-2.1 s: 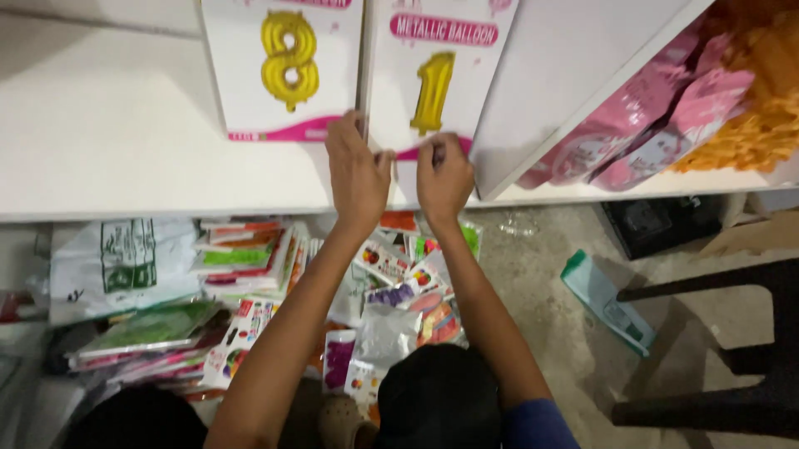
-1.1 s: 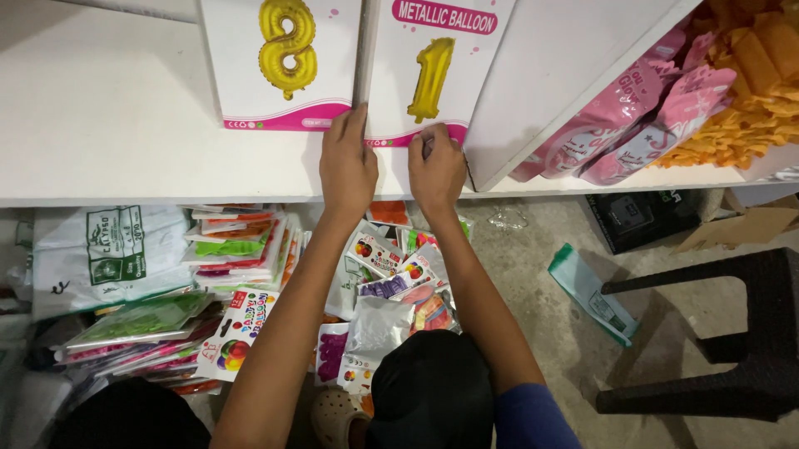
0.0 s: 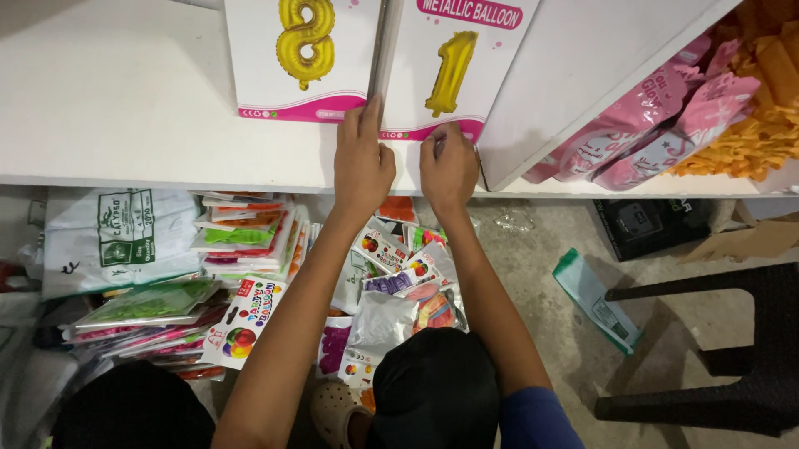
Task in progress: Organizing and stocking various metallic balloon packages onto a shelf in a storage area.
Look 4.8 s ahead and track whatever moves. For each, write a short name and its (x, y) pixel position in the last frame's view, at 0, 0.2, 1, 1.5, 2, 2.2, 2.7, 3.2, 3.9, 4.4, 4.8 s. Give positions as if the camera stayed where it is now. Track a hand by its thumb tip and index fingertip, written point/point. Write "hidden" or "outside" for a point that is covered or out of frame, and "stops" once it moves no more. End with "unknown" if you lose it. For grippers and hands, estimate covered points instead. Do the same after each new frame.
stack of gold number 8 balloon packages: (305, 41) (305, 41) (300, 34) (302, 70) (323, 116) stops
stack of gold number 1 balloon packages: (452, 66) (453, 65) (436, 58) (429, 86) (426, 119) (435, 123) (447, 101) (449, 84) (428, 118) stops
packet of black party balloons: (245, 322) (245, 322) (245, 322) (245, 322) (245, 322) (245, 322) (245, 322) (271, 304) (277, 325) (310, 333) (307, 326)
left hand: (379, 149)/(372, 94) (372, 141)/(354, 86) (289, 118)/(193, 30) (288, 107)/(224, 49) unknown
right hand: (430, 137)/(435, 140) (430, 137)/(436, 140) (424, 141)/(432, 154) (423, 141)/(431, 151) (422, 129)/(429, 139) (418, 130)/(427, 141) (418, 128)/(424, 136) (430, 133)/(436, 144) (419, 185)/(416, 177) (342, 333)/(340, 325) (346, 326)/(342, 313)

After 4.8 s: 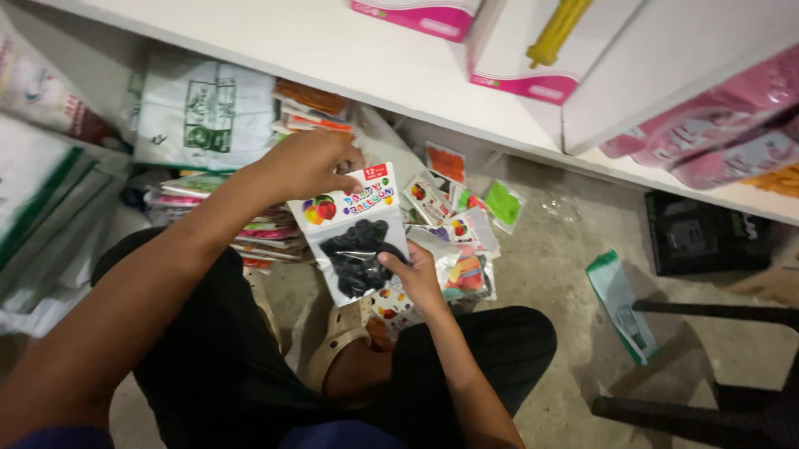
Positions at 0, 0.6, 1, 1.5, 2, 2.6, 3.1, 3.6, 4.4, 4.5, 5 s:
packet of black party balloons: (355, 234) (349, 262) (328, 301) (329, 290) (336, 303) (347, 278) (375, 275) stops
left hand: (354, 193)/(354, 175) (338, 238)/(374, 222) (305, 293)/(320, 282) (308, 281)/(317, 270) (314, 300)/(322, 298) (313, 279)/(340, 254) (305, 173)/(313, 141) (305, 176)/(317, 146) (305, 184)/(311, 162) (305, 184)/(311, 162) (307, 190)/(313, 167)
right hand: (380, 256)/(378, 244) (378, 261)/(374, 254) (353, 302)/(354, 301) (356, 319)/(355, 311) (342, 320)/(339, 291) (372, 294)/(370, 293) (369, 222)/(367, 225) (359, 217)/(360, 230) (381, 230)/(378, 233) (395, 232)/(391, 232) (394, 230)/(402, 224)

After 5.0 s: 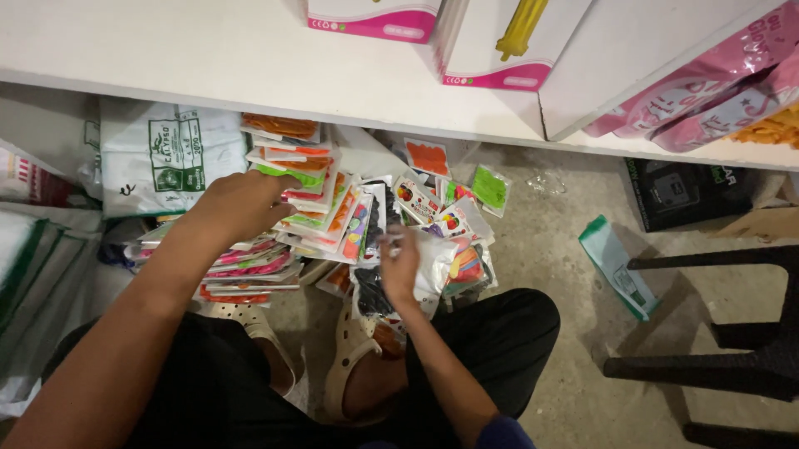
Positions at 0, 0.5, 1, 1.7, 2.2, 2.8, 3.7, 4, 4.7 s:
packet of multicolored party balloons: (357, 227) (356, 240) (397, 235) (348, 252) (376, 197) (331, 181) (260, 58) (324, 87) (274, 69)
left hand: (291, 211)/(293, 185) (288, 219)/(295, 192) (315, 234)/(324, 208) (314, 241)/(329, 234) (316, 220)/(323, 195) (319, 166)/(325, 175) (225, 51)/(202, 24) (294, 101)/(300, 93) (253, 47)/(212, 73)
right hand: (386, 235)/(393, 227) (372, 242)/(371, 242) (424, 249)/(426, 238) (374, 260)/(390, 201) (402, 223)/(445, 165) (374, 178)/(421, 116) (446, 85)/(442, 82) (447, 87)/(446, 85) (440, 91)/(440, 87)

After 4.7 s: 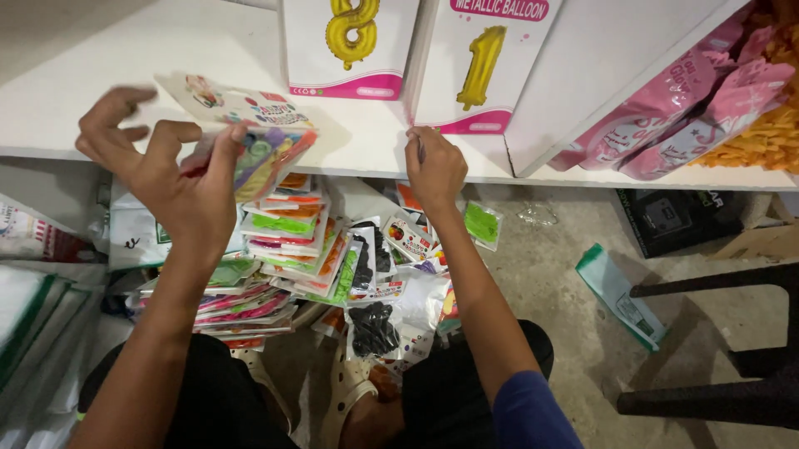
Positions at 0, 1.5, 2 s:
packet of multicolored party balloons: (250, 137) (356, 142) (334, 145)
left hand: (231, 121)/(196, 146) (320, 123)/(317, 109) (289, 121)/(267, 111)

